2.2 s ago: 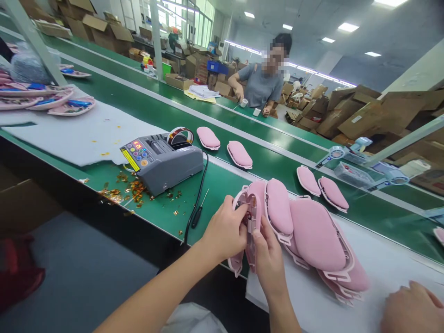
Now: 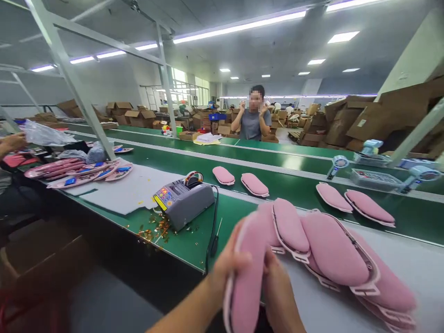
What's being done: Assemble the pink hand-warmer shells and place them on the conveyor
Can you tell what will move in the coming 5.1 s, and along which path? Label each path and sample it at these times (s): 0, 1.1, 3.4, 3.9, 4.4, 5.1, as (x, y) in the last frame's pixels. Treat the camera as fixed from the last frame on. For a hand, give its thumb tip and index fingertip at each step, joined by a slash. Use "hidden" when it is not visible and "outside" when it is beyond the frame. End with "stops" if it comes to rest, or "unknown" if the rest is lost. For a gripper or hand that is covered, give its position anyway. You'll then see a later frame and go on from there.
pink hand-warmer shell: (248, 270) (269, 273) hidden hidden (308, 198) (308, 198)
pink hand-warmer shell: (255, 185) (255, 185) (282, 176) (301, 149) (249, 287) (256, 283)
left hand: (245, 259)/(266, 247) (247, 269)/(252, 260) (280, 175)/(275, 174) (286, 146)/(289, 152) (247, 256)/(258, 254) (239, 252)/(252, 259)
right hand: (267, 244)/(259, 241) (291, 293)/(294, 286) unknown

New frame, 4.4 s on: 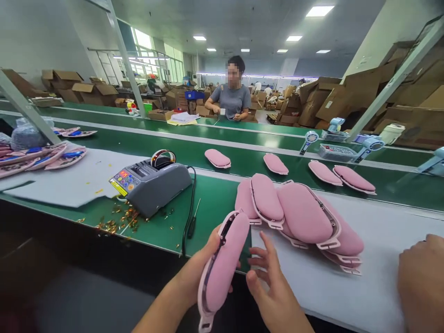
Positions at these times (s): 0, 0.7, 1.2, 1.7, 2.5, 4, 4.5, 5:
pink hand-warmer shell: (223, 264) (229, 258) (230, 256) (232, 260) (236, 264) (245, 274) stops
left hand: (221, 233)/(235, 229) (215, 230)/(228, 235) (213, 231)/(228, 239) (217, 235)/(236, 239) (221, 239)/(234, 242) (237, 243)/(241, 223) (236, 235)/(239, 220) (235, 239)/(238, 221)
right hand: (249, 265)/(259, 234) (259, 269)/(251, 252) (258, 261)/(254, 269) (247, 242)/(245, 252) (236, 232)/(235, 238) (245, 238)/(250, 245) (245, 230)/(246, 238) (255, 223)/(256, 221)

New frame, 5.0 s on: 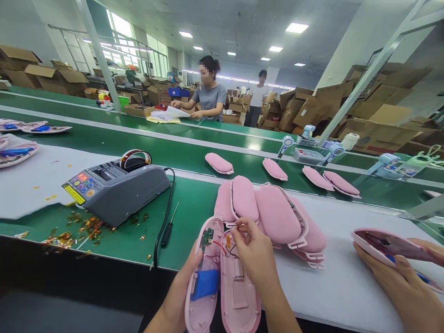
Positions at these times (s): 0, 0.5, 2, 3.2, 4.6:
pink hand-warmer shell: (221, 280) (217, 284) (215, 263) (214, 237) (208, 234)
left hand: (209, 248)/(215, 227) (205, 248)/(212, 225) (199, 228)/(218, 226) (197, 224)/(191, 225) (205, 218)/(211, 215)
right hand: (232, 229)/(233, 226) (224, 236)/(221, 238) (238, 267)/(250, 239) (234, 242)/(237, 223) (216, 235)/(224, 216)

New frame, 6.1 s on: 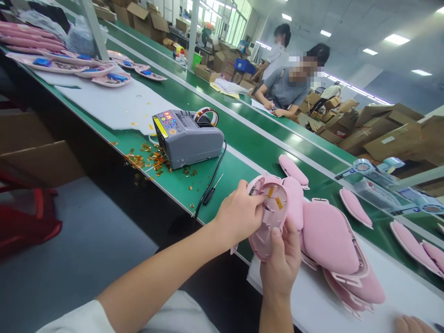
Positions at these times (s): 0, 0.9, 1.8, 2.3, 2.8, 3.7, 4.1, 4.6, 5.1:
pink hand-warmer shell: (264, 217) (272, 222) (272, 229) (272, 232) (275, 236) (273, 233) (264, 228) (259, 227) (261, 226)
left hand: (260, 204)/(263, 209) (261, 206)/(263, 213) (262, 205)/(260, 206) (261, 207)/(263, 193) (271, 211)/(269, 203) (255, 221)/(263, 180) (262, 219)/(257, 199) (261, 215)/(252, 194) (258, 204)/(259, 193)
right hand: (275, 228)/(281, 213) (284, 239)/(290, 221) (278, 250)/(288, 232) (280, 253)/(288, 235) (288, 256)/(293, 237) (286, 247)/(293, 231) (277, 241)/(284, 224) (271, 235)/(275, 215) (266, 239)/(278, 212)

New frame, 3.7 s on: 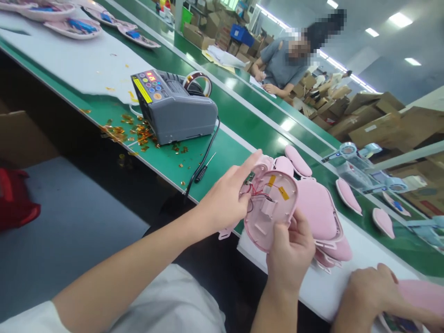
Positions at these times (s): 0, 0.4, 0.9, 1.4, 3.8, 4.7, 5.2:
pink hand-warmer shell: (264, 205) (259, 200) (255, 198) (255, 198) (270, 243) (281, 213) (250, 207)
left hand: (248, 194)/(258, 153) (254, 193)/(250, 175) (254, 189)/(245, 171) (253, 176)/(253, 169) unknown
right hand: (275, 218)/(283, 203) (267, 213)/(275, 198) (262, 207)/(266, 189) (257, 211)/(271, 186) (281, 242)/(280, 231) (284, 222)/(281, 216) (246, 213)/(253, 203)

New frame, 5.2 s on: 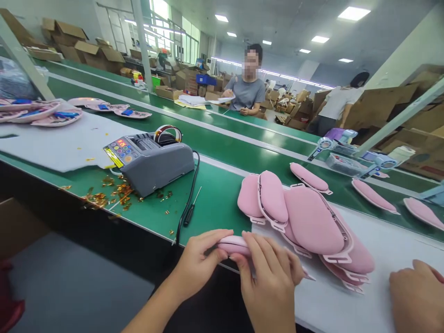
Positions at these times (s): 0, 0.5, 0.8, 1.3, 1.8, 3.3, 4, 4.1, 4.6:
pink hand-warmer shell: (237, 247) (241, 238) (253, 240) (255, 232) (220, 179) (270, 152) stops
pink hand-warmer shell: (273, 197) (273, 197) (273, 197) (273, 197) (273, 197) (253, 226) (255, 250) (251, 250) (244, 246)
left hand: (228, 248)/(235, 234) (225, 236)/(234, 227) (231, 239)/(238, 223) (242, 239)/(242, 231) (209, 166)/(207, 163) (250, 192)/(268, 197) (235, 203)/(262, 213) (231, 203)/(258, 210) (234, 205)/(251, 216)
right hand: (238, 253)/(244, 238) (251, 243)/(258, 230) (267, 256)/(271, 242) (262, 244)/(268, 239) (316, 260)/(322, 249) (278, 237)/(279, 214) (302, 278)/(296, 253) unknown

